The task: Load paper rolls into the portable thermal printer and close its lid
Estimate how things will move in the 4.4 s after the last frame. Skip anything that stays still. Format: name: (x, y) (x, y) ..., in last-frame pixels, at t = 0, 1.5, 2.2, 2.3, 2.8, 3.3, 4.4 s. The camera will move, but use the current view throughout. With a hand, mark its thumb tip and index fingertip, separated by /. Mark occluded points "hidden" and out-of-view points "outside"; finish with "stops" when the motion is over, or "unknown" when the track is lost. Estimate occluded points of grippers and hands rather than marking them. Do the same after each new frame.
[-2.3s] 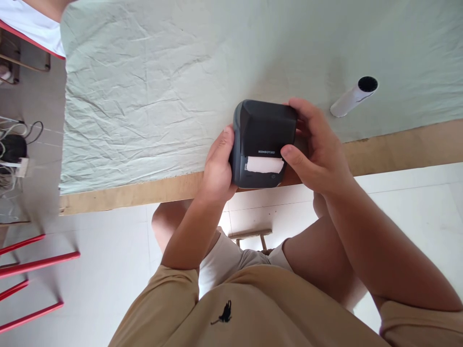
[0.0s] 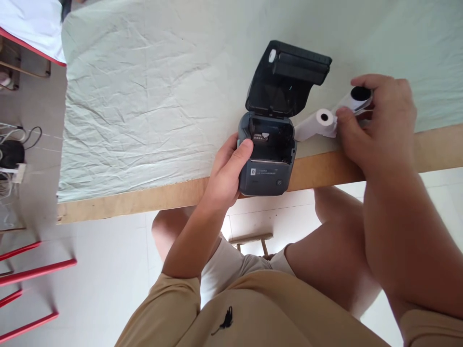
thin white paper roll with wide black core: (354, 100) (271, 154) (269, 174) (269, 174) (269, 174) (269, 174) (417, 111)
left hand: (252, 127)/(260, 142) (268, 164)/(245, 117) (263, 147)/(258, 133) (262, 146)/(259, 129) (262, 143)/(261, 124) (234, 124)/(257, 130) (248, 130)/(265, 133)
right hand: (332, 120)/(345, 82) (302, 133)/(319, 71) (270, 157)/(309, 165) (272, 156)/(310, 161) (287, 150)/(304, 149) (276, 165)/(304, 152) (450, 75)/(373, 73)

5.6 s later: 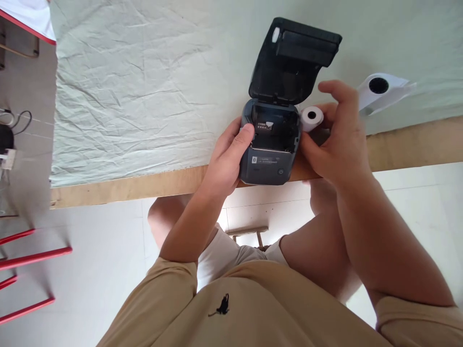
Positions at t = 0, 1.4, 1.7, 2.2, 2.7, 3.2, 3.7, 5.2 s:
thick white paper roll with small core: (310, 119) (274, 135) (274, 143) (270, 155) stops
left hand: (252, 117)/(264, 128) (258, 118)/(264, 124) (276, 147)/(258, 116) (275, 146)/(254, 107) (274, 140)/(261, 112) (258, 136)/(262, 115) (268, 139)/(258, 115) (247, 115)/(255, 99)
right hand: (296, 139)/(304, 97) (284, 138)/(278, 146) (322, 125)/(324, 100) (283, 146)/(282, 107) (278, 145)/(279, 107) (279, 141)/(278, 110) (287, 138)/(281, 112) (282, 126)/(276, 102)

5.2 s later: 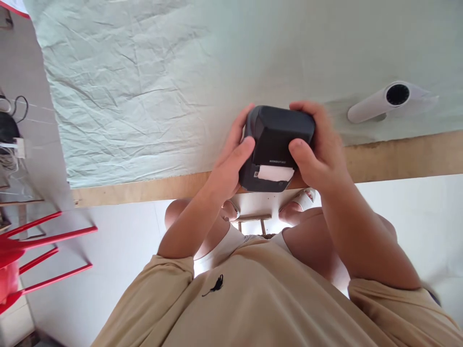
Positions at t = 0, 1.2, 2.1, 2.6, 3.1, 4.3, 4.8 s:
thick white paper roll with small core: (276, 173) (276, 173) (332, 116) (320, 118) stops
thin white paper roll with wide black core: (379, 102) (379, 102) (379, 102) (379, 102) (367, 117) (275, 146) (277, 140)
left hand: (253, 136)/(261, 107) (253, 142)/(267, 130) (250, 136)/(263, 131) (252, 135)/(263, 131) (256, 132)/(263, 130) (269, 159)/(255, 115) (272, 162)/(261, 116)

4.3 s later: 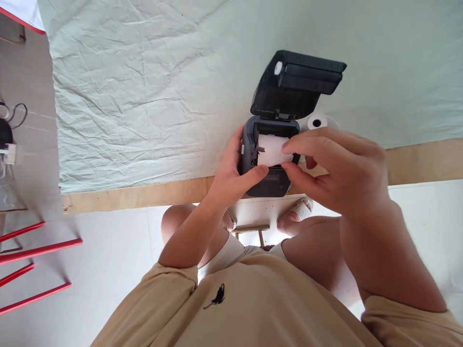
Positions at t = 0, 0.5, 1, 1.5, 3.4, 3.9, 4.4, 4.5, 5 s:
thick white paper roll with small core: (317, 122) (317, 122) (317, 122) (317, 122) (317, 122) (317, 122) (312, 126) (312, 130) (317, 129)
thin white paper roll with wide black core: (274, 150) (276, 146) (274, 158) (275, 179) hidden (375, 98) stops
left hand: (269, 163)/(254, 123) (272, 165)/(260, 123) (276, 169)/(258, 123) (273, 164)/(259, 129) (261, 139)/(260, 130) stops
right hand: (295, 151)/(284, 158) (292, 149)/(278, 145) (301, 151)/(297, 135) (296, 155)/(305, 136) unknown

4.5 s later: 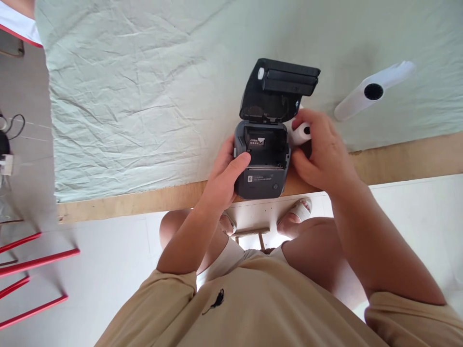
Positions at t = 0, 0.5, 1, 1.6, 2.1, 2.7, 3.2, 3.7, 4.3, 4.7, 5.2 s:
thick white paper roll with small core: (301, 133) (305, 132) (302, 132) (269, 147) (266, 159) (265, 181) (265, 181) (265, 181) (268, 157) (355, 108) (303, 126)
left hand: (254, 144)/(250, 133) (253, 143)/(251, 132) (254, 144)/(253, 136) (253, 150)/(253, 134) (267, 168)/(251, 137) (263, 164)/(249, 135) (248, 145)/(255, 131) (228, 130)/(248, 145) (253, 145)/(259, 141) (246, 137)/(253, 142) (247, 138)/(252, 144)
right hand: (291, 146)/(287, 115) (295, 147)/(297, 107) (291, 145)/(291, 110) (283, 147)/(269, 149) (295, 157)/(289, 158) (271, 162)/(271, 126) (271, 163)/(272, 124) (270, 173)/(282, 133) (277, 153)/(266, 149) (333, 118)/(326, 85) (289, 142)/(299, 105)

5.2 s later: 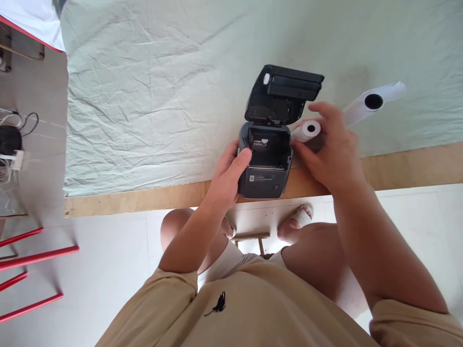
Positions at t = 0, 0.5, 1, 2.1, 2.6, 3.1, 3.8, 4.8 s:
thin white paper roll with wide black core: (363, 107) (366, 101) (356, 109) (359, 114) (273, 148) (270, 162) (268, 178) (268, 178)
left hand: (253, 140)/(257, 146) (250, 142)/(256, 145) (253, 141)/(259, 146) (254, 141)/(259, 146) (258, 146)/(260, 143) (273, 168)/(251, 128) (267, 157)/(258, 135) (246, 131)/(262, 143)
right hand: (292, 146)/(303, 111) (339, 109)/(374, 85) (336, 128)/(367, 88) (337, 137)/(347, 97) (286, 149)/(277, 155) (306, 146)/(310, 141) (273, 164)/(307, 173) (310, 139)/(336, 148)

